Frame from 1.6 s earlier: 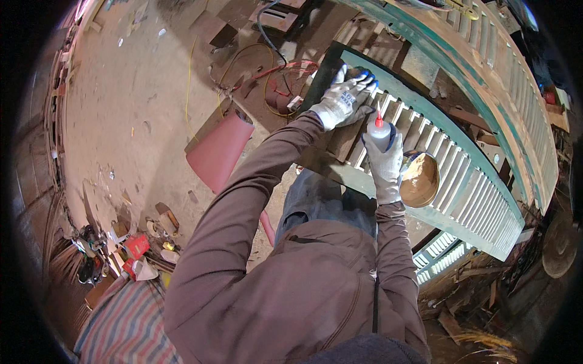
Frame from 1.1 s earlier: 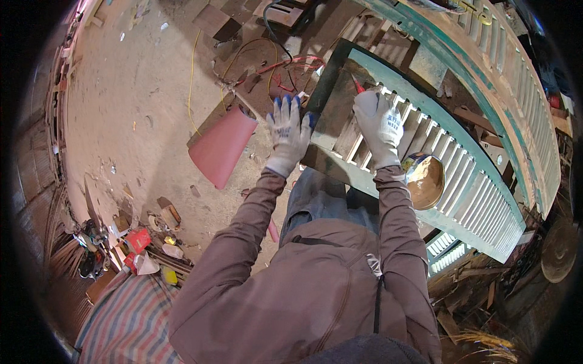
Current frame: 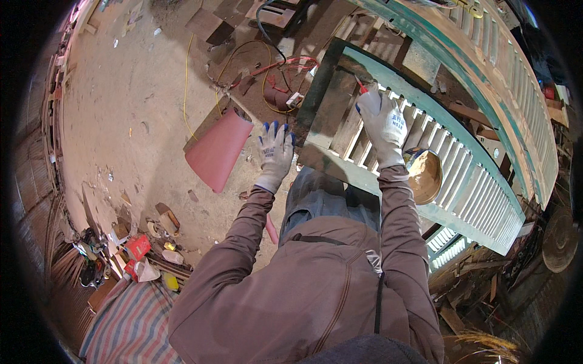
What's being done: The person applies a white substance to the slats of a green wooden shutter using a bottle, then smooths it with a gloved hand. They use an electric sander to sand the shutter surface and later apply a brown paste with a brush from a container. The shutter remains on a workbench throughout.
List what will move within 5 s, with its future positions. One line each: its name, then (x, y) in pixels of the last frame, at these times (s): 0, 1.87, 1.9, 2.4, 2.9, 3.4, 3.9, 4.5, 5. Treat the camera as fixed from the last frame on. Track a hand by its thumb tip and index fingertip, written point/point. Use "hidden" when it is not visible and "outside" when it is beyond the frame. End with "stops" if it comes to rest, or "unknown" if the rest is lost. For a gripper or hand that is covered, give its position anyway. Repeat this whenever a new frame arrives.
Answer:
white glue bottle with red nozzle: (368, 100) (434, 227) (433, 228) (408, 226) (391, 224) (355, 193) (345, 182) (326, 166) (333, 170)
left hand: (290, 138)/(283, 126) (313, 146)/(309, 139) (310, 148)/(307, 141) (322, 168)/(305, 137) (336, 177)/(325, 141) (334, 173)/(332, 139) (332, 164)/(321, 132) (277, 185)/(264, 163) (282, 187)/(272, 169)
right hand: (361, 105)/(381, 95) (426, 232)/(446, 220) (420, 232)/(441, 219) (394, 231)/(419, 217) (377, 230)/(399, 216) (343, 199)/(364, 183) (332, 189)/(357, 172) (315, 175)/(339, 154) (323, 177)/(346, 160)

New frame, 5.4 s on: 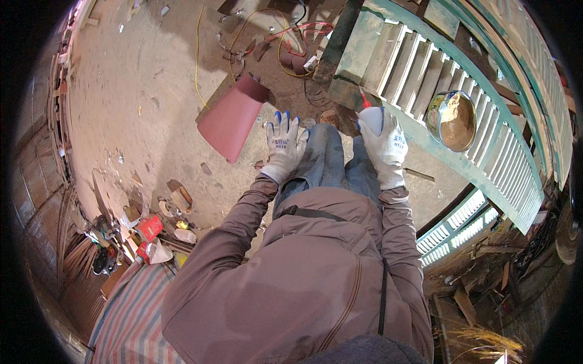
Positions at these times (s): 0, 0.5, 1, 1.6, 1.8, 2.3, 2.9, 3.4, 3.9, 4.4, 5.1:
white glue bottle with red nozzle: (371, 118) (349, 103) (430, 193) (469, 231) (477, 229) (467, 226) (473, 224) (489, 205) (494, 198) (494, 195) (510, 183)
round tin of tan filler powder: (452, 121) (452, 121) (454, 122) (434, 105) (433, 104) (458, 123) stops
left hand: (305, 135)/(295, 118) (298, 121)/(288, 103) (440, 124)/(445, 112) (440, 99)/(439, 88) (439, 98)/(437, 85) (471, 165)/(471, 158) (477, 160)/(476, 155) (495, 128)/(494, 126) (490, 117)/(490, 108) (489, 138)/(493, 111) (494, 140)/(496, 115)
right hand: (361, 123)/(386, 108) (338, 114)/(365, 94) (419, 196)/(437, 187) (464, 231)/(473, 227) (470, 229)/(480, 224) (461, 228)/(470, 222) (468, 225)/(477, 220) (484, 206)/(493, 199) (490, 199)/(498, 193) (490, 195)/(496, 190) (506, 185)/(513, 177)

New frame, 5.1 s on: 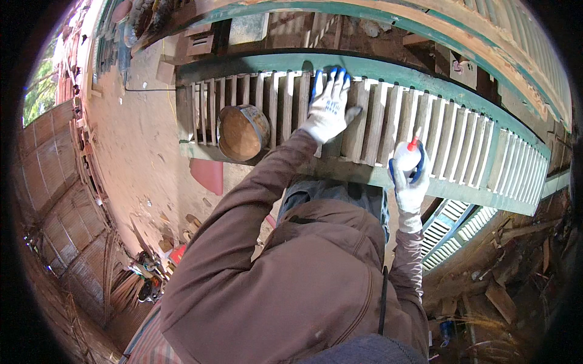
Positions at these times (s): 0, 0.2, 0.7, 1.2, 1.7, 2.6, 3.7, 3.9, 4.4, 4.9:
white glue bottle with red nozzle: (408, 156) (386, 143) (351, 114) (343, 108) (349, 110) (392, 166) (484, 238) (497, 229) (514, 225) (517, 231)
round tin of tan filler powder: (242, 132) (242, 132) (242, 132) (242, 132) (247, 132) (298, 114) (457, 165) (452, 163) (435, 152) (481, 177)
left hand: (359, 108)/(346, 76) (355, 129)/(350, 98) (330, 165)/(331, 136) (239, 133)/(231, 115) (230, 130)/(218, 114) (273, 110)/(272, 95) (461, 164)/(466, 155) (454, 163)/(456, 156) (432, 151)/(428, 142) (513, 176)/(514, 171)
right hand: (392, 162)/(417, 144) (372, 149)/(396, 130) (340, 119)/(366, 106) (333, 112)/(359, 100) (337, 112)/(362, 104) (378, 168)/(406, 160) (479, 238)/(486, 233) (494, 228)/(502, 225) (512, 227)/(516, 222) (515, 231)/(519, 227)

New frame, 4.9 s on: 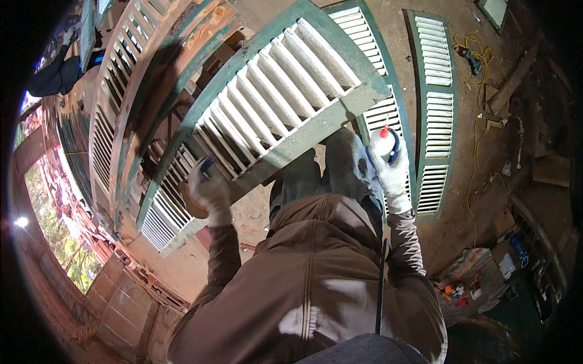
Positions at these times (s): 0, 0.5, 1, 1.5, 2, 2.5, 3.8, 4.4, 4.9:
white glue bottle with red nozzle: (383, 142) (407, 164) (403, 155) (411, 134) (408, 117) (389, 107) (340, 88) (209, 244) (157, 135)
left hand: (206, 165)/(205, 158) (372, 92)/(367, 69) (375, 135)/(371, 93) (381, 134)/(368, 94) (381, 104)/(364, 68) (341, 160)/(340, 132) (306, 175)/(298, 164) (262, 224)/(264, 226) (267, 252)/(276, 254)
right hand: (369, 150)/(387, 132) (393, 168)/(412, 155) (390, 160)/(409, 147) (396, 140)/(417, 125) (394, 124)/(414, 109) (381, 119)/(395, 95) (380, 76)/(390, 55) (296, 159)/(299, 135) (207, 82)/(214, 59)

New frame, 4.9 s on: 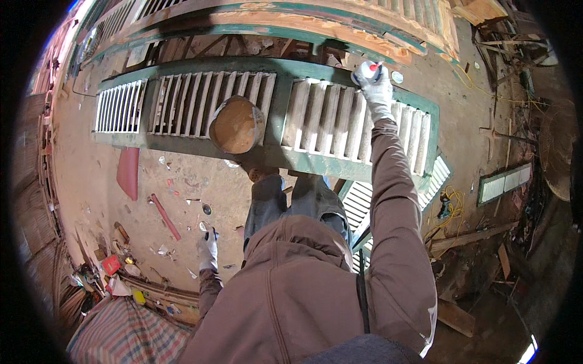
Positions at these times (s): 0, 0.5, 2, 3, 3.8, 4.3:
white glue bottle with red nozzle: (369, 71) (452, 93) (214, 39) (121, 19) stops
round tin of tan filler powder: (237, 126) (237, 126) (202, 42) (124, 22) stops
electric disc sander: hidden hidden hidden (69, 73) (60, 111) (76, 163)
left hand: (213, 228)/(216, 236) (240, 249)/(237, 241) (200, 226)/(207, 229) (80, 102)/(74, 100) (66, 114)/(70, 112) (80, 179)/(87, 171)
right hand: (356, 71)/(373, 67) (442, 89)/(457, 90) (222, 43)/(225, 28) (124, 81)/(142, 70) (105, 159)/(113, 155) (85, 147)/(95, 136)

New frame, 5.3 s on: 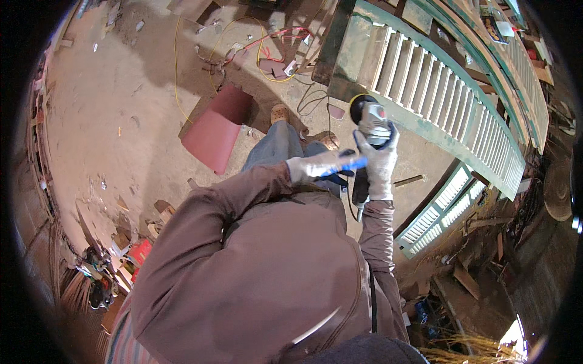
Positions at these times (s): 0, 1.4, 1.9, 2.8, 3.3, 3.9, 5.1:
electric disc sander: (370, 133) (354, 43) (361, 39) (363, 13) (348, 67) (367, 15) (344, 89)
left hand: (360, 164)/(362, 158) (367, 63)/(356, 74) (364, 64)/(367, 69) (370, 30)/(363, 47) (347, 92)/(339, 98) (373, 29)/(361, 46) (318, 123)/(315, 121)
right hand: (358, 132)/(388, 123) (351, 54)/(376, 57) (356, 53)/(381, 59) (355, 30)/(383, 39) (339, 81)/(364, 92) (358, 29)/(383, 41) (324, 97)/(352, 115)

